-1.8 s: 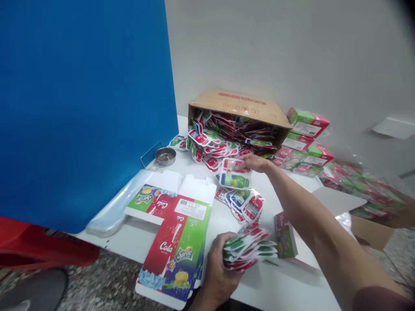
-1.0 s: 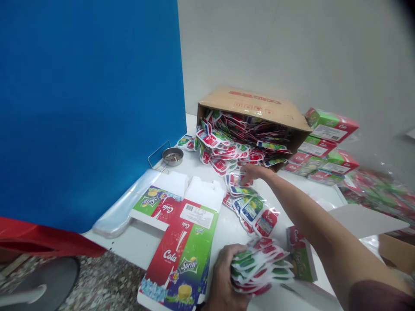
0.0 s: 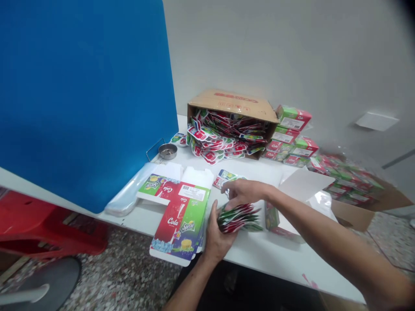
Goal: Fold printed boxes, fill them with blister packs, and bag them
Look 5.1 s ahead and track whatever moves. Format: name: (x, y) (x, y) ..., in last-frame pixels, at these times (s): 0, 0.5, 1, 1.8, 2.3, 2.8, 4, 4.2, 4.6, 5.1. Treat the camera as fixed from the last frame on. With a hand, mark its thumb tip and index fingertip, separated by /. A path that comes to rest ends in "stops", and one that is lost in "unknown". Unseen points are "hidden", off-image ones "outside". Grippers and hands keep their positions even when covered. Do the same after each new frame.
stack of red and green blister packs: (239, 218) (240, 220) (239, 221) (237, 226) (236, 227) (237, 226) (238, 226) (238, 223) (241, 218) (242, 218)
red and green blister pack: (241, 189) (241, 189) (241, 189) (244, 189) (245, 189) (247, 191) (232, 208) hidden hidden hidden
left hand: (240, 227)/(216, 201) (241, 229)/(219, 202) (236, 231)/(226, 213) (234, 237)/(225, 218) (234, 238)/(225, 218) (237, 239)/(225, 220) (240, 238)/(225, 219) (240, 235)/(215, 206) (240, 233)/(216, 200) (242, 237)/(220, 201)
right hand: (229, 210)/(222, 196) (235, 191)/(235, 200) (270, 206)/(245, 200) unknown

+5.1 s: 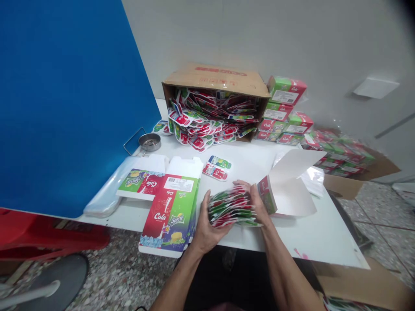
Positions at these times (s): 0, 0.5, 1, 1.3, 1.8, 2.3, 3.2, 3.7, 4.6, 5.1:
stack of red and green blister packs: (231, 206) (233, 204) (233, 206) (233, 209) (235, 211) (308, 219) (295, 182) (293, 184) (289, 185) (264, 196)
printed Cola and Sprite box: (286, 194) (286, 194) (286, 194) (286, 194) (286, 194) (286, 194) (286, 194) (286, 194) (291, 193) (264, 200)
left hand: (232, 225)/(208, 191) (235, 219)/(219, 196) (233, 225)/(220, 196) (235, 237)/(215, 193) (236, 235)/(218, 194) (313, 254)/(283, 195) (297, 182)/(281, 180) (290, 188)/(286, 172) (284, 192)/(265, 174) (256, 202)/(250, 181)
right hand: (255, 185)/(236, 185) (266, 184)/(242, 186) (238, 227)/(249, 183) (240, 228)/(240, 187) (242, 237)/(243, 190) (306, 253)/(297, 211) (295, 187)/(301, 194) (282, 189)/(290, 185) (312, 189)/(312, 178) (283, 202)/(282, 188)

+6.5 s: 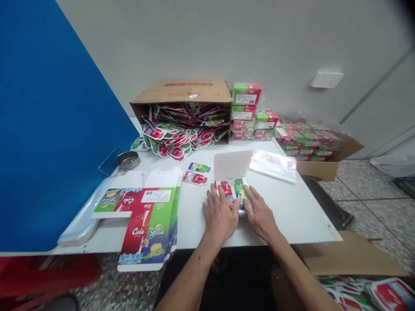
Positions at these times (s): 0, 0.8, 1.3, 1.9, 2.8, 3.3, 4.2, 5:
stack of red and green blister packs: (232, 194) (235, 204) (234, 205) (233, 196) (234, 197) hidden hidden hidden
left hand: (236, 198)/(220, 186) (217, 196)/(213, 186) (218, 198)/(212, 187) (215, 182)/(216, 178) (221, 187)/(221, 176) (217, 186)/(218, 188) (217, 221)/(237, 206) (228, 227)/(236, 213)
right hand: (246, 201)/(245, 186) (215, 192)/(221, 200) (213, 196)/(214, 198) (252, 180)/(245, 179) (246, 182)/(242, 177) (252, 185)/(249, 188) (248, 225)/(240, 210) (246, 223)/(240, 213)

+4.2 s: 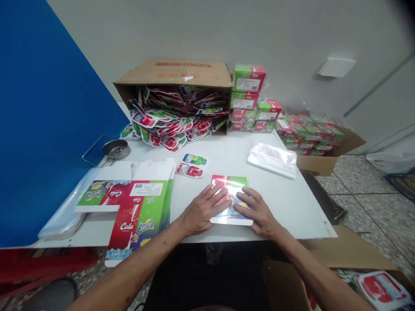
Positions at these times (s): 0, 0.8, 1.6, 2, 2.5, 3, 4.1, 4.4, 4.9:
printed Cola and Sprite box: (231, 199) (231, 196) (230, 196) (231, 195) (231, 195) (230, 196) (227, 188) stops
left hand: (212, 216)/(233, 202) (222, 224)/(232, 209) (224, 217)/(234, 206) (223, 219)/(233, 206) (221, 219)/(232, 208) (222, 220)/(229, 208) (218, 173)/(218, 176) (202, 171)/(206, 171) (144, 198)/(135, 185)
right hand: (244, 222)/(236, 208) (241, 220)/(236, 211) (245, 216)/(238, 208) (245, 217)/(238, 209) (243, 224)/(238, 212) (243, 222)/(237, 212) (236, 172)/(234, 174) (254, 169)/(249, 168) (256, 205)/(257, 203)

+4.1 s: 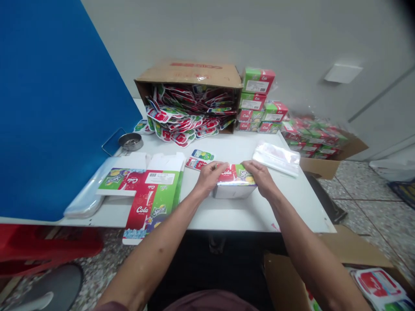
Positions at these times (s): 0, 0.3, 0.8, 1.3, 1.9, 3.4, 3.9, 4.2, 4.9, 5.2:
printed Cola and Sprite box: (235, 180) (235, 181) (235, 181) (235, 181) (235, 181) (240, 197) (241, 195) (230, 184) (239, 205) (239, 205)
clear plastic bag: hidden (277, 159) (277, 159) (277, 159) (276, 151) (270, 186) (262, 180) (252, 199) (280, 168) (293, 201)
left hand: (228, 164)/(226, 168) (214, 161)/(215, 163) (157, 186)/(149, 173) (158, 183)/(149, 170) (158, 182)/(149, 171) (229, 215)/(228, 219) (228, 204)/(223, 191) (222, 176)/(216, 166) (218, 153)/(218, 152) (283, 160)/(269, 140)
right hand: (244, 164)/(242, 167) (261, 162)/(255, 163) (261, 197)/(261, 197) (277, 163)/(279, 157) (275, 159)/(273, 160) (296, 187)/(295, 189) (266, 188)/(264, 192) (261, 201)/(259, 202) (295, 170)/(293, 173) (327, 183)/(325, 182)

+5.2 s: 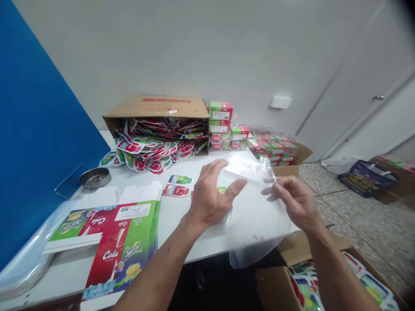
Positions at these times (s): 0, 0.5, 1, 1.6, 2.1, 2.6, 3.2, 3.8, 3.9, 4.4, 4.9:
clear plastic bag: (250, 207) (255, 228) (236, 237) (226, 228) (228, 207) (225, 185) (224, 176) (218, 176) (217, 178) (234, 169) (219, 172)
left hand: (240, 176)/(230, 161) (248, 200)/(246, 202) (213, 223)/(214, 226) (204, 207)/(205, 213) (203, 195)/(201, 189) (200, 181)/(196, 165) (196, 149)/(195, 151) (202, 165)/(203, 166) (206, 169)/(205, 172) (240, 191)/(245, 179) (210, 171)/(190, 148)
right hand: (276, 188)/(276, 188) (289, 209)/(262, 203) (267, 226)/(266, 206) (256, 202)/(251, 206) (258, 184)/(256, 184) (256, 163)/(261, 176) (256, 155)/(256, 153) (253, 148)/(250, 162) (251, 144)/(248, 151) (223, 196)/(238, 161) (266, 153)/(248, 158)

